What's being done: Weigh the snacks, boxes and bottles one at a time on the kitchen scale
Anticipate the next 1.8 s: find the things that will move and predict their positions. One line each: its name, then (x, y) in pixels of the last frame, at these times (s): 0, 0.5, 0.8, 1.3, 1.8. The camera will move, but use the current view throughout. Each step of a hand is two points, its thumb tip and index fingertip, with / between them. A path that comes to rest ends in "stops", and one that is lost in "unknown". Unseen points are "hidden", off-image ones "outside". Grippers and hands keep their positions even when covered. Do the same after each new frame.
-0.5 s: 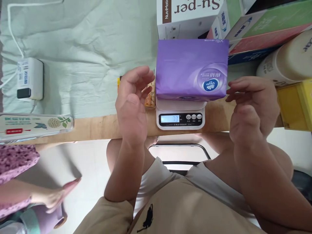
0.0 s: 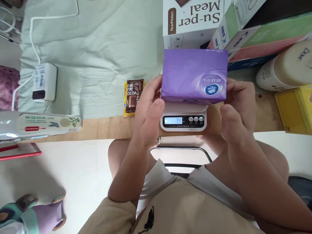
purple tissue pack: (195, 75) (145, 23) (118, 34) (133, 60) (129, 57)
left hand: (158, 102)/(170, 74) (92, 46)/(115, 31) (78, 48)/(103, 42) (108, 62)/(113, 56) (76, 76)/(105, 72)
right hand: (221, 109)/(218, 92) (177, 69)/(180, 60) (148, 71)/(152, 59) (152, 84)/(153, 65) (208, 90)/(203, 84)

